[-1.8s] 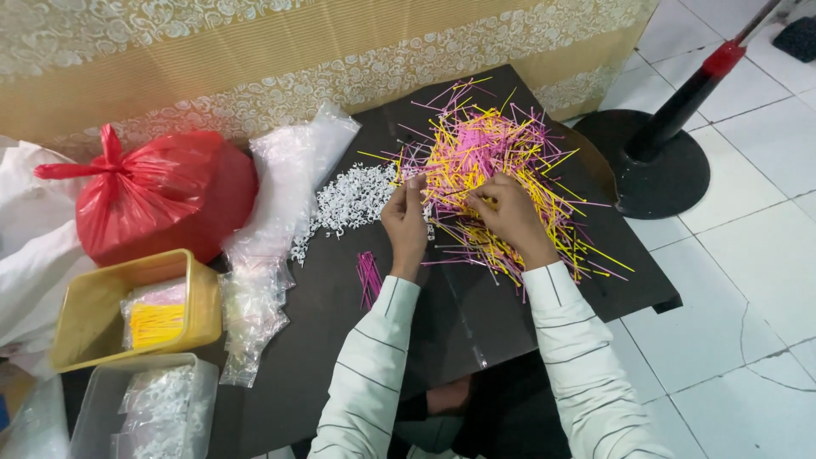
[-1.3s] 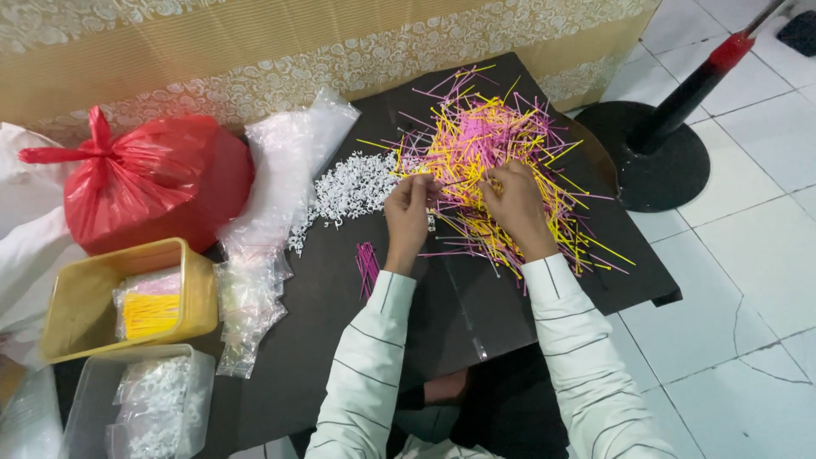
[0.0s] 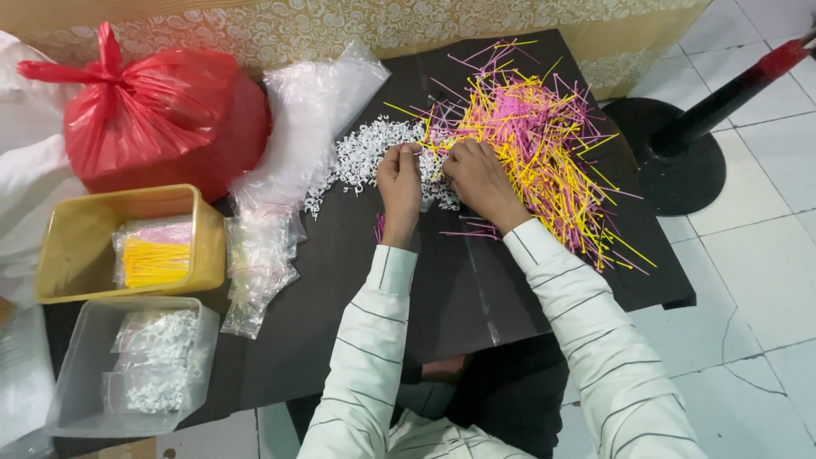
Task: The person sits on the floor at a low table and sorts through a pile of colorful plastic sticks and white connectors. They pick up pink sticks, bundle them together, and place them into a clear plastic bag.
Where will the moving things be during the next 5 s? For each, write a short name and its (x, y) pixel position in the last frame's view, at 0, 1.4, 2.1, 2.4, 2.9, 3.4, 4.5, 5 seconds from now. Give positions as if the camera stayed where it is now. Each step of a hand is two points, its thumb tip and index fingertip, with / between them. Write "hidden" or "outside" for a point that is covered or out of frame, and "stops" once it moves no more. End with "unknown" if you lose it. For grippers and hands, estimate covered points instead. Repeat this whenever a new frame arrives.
bunch of dark pink sticks: (416, 154) (430, 161) (433, 164) (433, 163) (435, 162) (437, 163) (456, 170) (453, 166)
left hand: (405, 149)/(421, 149) (415, 154)/(428, 153) (427, 158)/(442, 160) (425, 157)/(440, 159) (426, 157)/(442, 159) (430, 157)/(444, 159) (452, 166)/(466, 169) (446, 164)/(463, 166)
right hand: (453, 180)/(450, 175) (477, 241)/(476, 231) (504, 201)/(505, 192) (490, 190)/(492, 187) (495, 186)/(503, 174) (502, 175)/(498, 169) (463, 138)/(456, 135) (463, 133)/(463, 127)

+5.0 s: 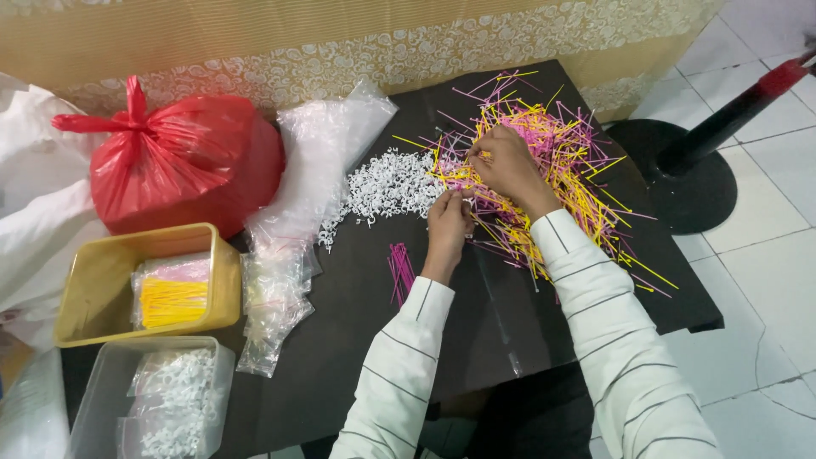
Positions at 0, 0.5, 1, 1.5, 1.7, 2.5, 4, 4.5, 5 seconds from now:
left hand: (457, 194)/(474, 195) (448, 189)/(460, 187) (440, 194)/(456, 193) (452, 197)/(470, 198) (453, 196)/(470, 198) (467, 195)/(475, 198) (477, 187)/(478, 197) stops
right hand: (471, 162)/(472, 157) (462, 194)/(460, 187) (523, 175)/(522, 173) (529, 176)/(538, 178) (517, 177)/(538, 184) (522, 174)/(522, 176) (510, 199)/(501, 198) (500, 219)/(490, 212) (485, 218)/(481, 208)

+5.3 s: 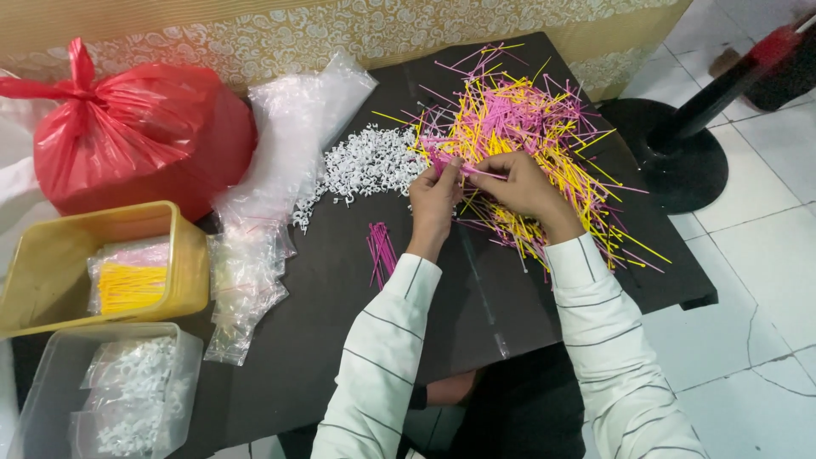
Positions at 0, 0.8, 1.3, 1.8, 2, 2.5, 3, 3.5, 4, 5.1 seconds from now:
bunch of dark pink sticks: (459, 167) (457, 166) (446, 166) (463, 167) (462, 165) (491, 174) (485, 173) (460, 158) (460, 159) (398, 254)
left hand: (458, 159)/(460, 172) (454, 159)/(451, 169) (455, 159)/(453, 170) (474, 180)/(463, 150) (465, 162)/(463, 144) (487, 178)/(495, 194) (485, 179)/(495, 189) (461, 154)/(476, 159) (456, 154)/(471, 151) (386, 279)/(382, 285)
right hand: (470, 181)/(464, 175) (480, 173)/(477, 152) (511, 153)/(510, 140) (545, 144)/(541, 132) (527, 162)/(520, 151) (500, 175)/(495, 167) (495, 152)/(469, 155) (458, 179)/(450, 181) (464, 187)/(461, 194) (400, 261)/(409, 264)

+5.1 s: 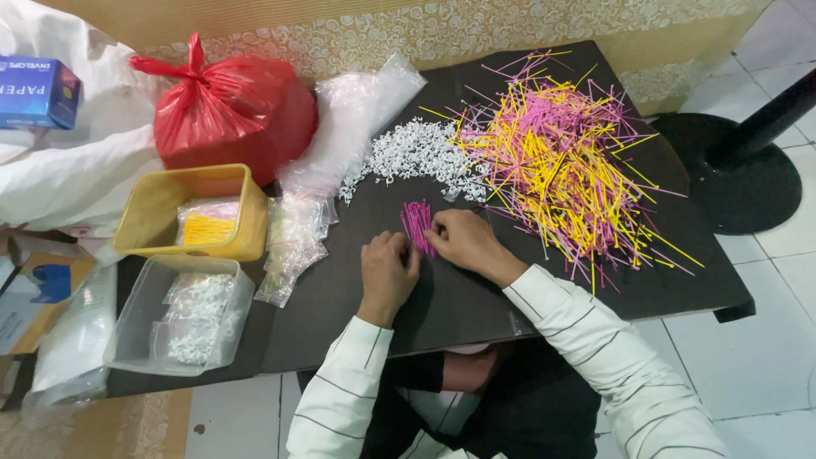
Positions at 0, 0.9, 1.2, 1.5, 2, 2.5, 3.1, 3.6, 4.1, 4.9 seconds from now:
dark pink stick: hidden hidden hidden hidden hidden (453, 207) (452, 211) (456, 206) (426, 184) (428, 226)
left hand: (413, 248)/(409, 253) (441, 184)/(440, 169) (428, 186)/(428, 175) (431, 191)/(432, 185) (440, 197)/(445, 192) (446, 191)/(456, 190) (447, 195)/(456, 196) (453, 195)/(461, 193) (430, 179)/(438, 179) (404, 186)/(405, 189)
right hand: (427, 232)/(435, 237) (455, 199)/(457, 199) (487, 169)/(493, 169) (514, 200)/(521, 189) (510, 161)/(510, 151) (460, 217)/(460, 204) (484, 207)/(490, 205) (456, 173)/(452, 178) (438, 196)/(436, 201) (429, 230)/(435, 236)

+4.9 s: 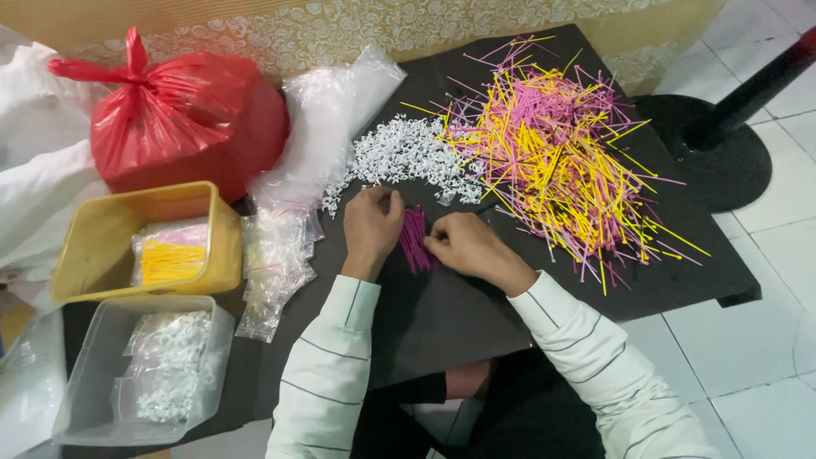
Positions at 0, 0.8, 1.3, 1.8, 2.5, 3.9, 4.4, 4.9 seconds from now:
dark pink stick: hidden hidden hidden hidden hidden (486, 156) (451, 195) (436, 212)
left hand: (394, 195)/(394, 197) (434, 202)/(435, 201) (430, 205)/(432, 204) (436, 208)/(437, 207) (437, 211)/(438, 212) (435, 208)/(438, 205) (449, 210)/(457, 209) (435, 198)/(440, 199)
right hand: (426, 241)/(433, 247) (521, 168)/(509, 163) (522, 154)/(520, 147) (538, 149)/(536, 140) (508, 162)/(505, 157) (498, 161)/(492, 152) (445, 194)/(445, 179) (449, 185)/(445, 173)

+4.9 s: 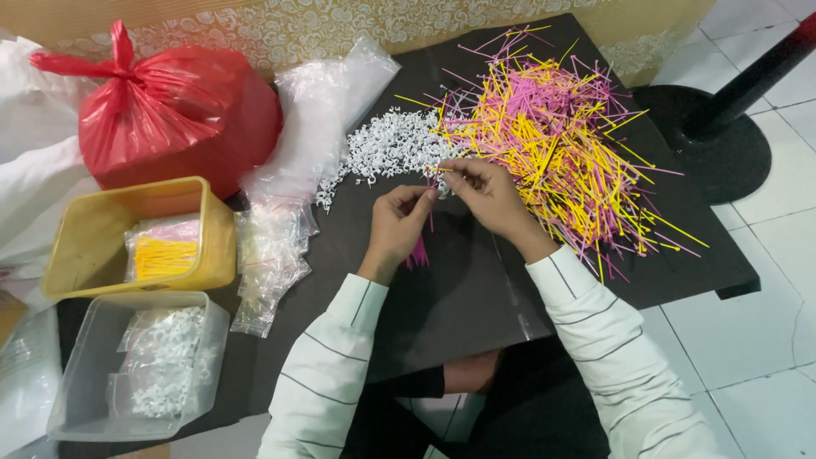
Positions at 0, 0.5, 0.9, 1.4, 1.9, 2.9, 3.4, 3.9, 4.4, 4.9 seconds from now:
bundle of magenta sticks: (417, 249) (417, 249) (412, 229) (418, 239) (418, 239) (418, 239) (407, 236) (410, 226) (411, 230) (429, 235)
dark pink stick: (431, 204) (435, 225) hidden hidden hidden hidden hidden hidden hidden hidden
left hand: (430, 190)/(435, 191) (381, 197)/(380, 201) (394, 213)/(390, 219) (412, 198)/(410, 200) (420, 201)/(416, 204) (417, 202)/(416, 204) (385, 185)/(385, 177) (359, 177)/(360, 172) (391, 194)/(392, 190) (438, 205)/(440, 202)
right hand: (443, 176)/(439, 164) (433, 210)/(436, 215) (424, 219)/(420, 215) (529, 182)/(524, 171) (519, 167)/(521, 149) (506, 158)/(508, 149) (391, 269)/(392, 210) (401, 245)/(404, 182) (424, 213)/(422, 209) (532, 168)/(528, 156)

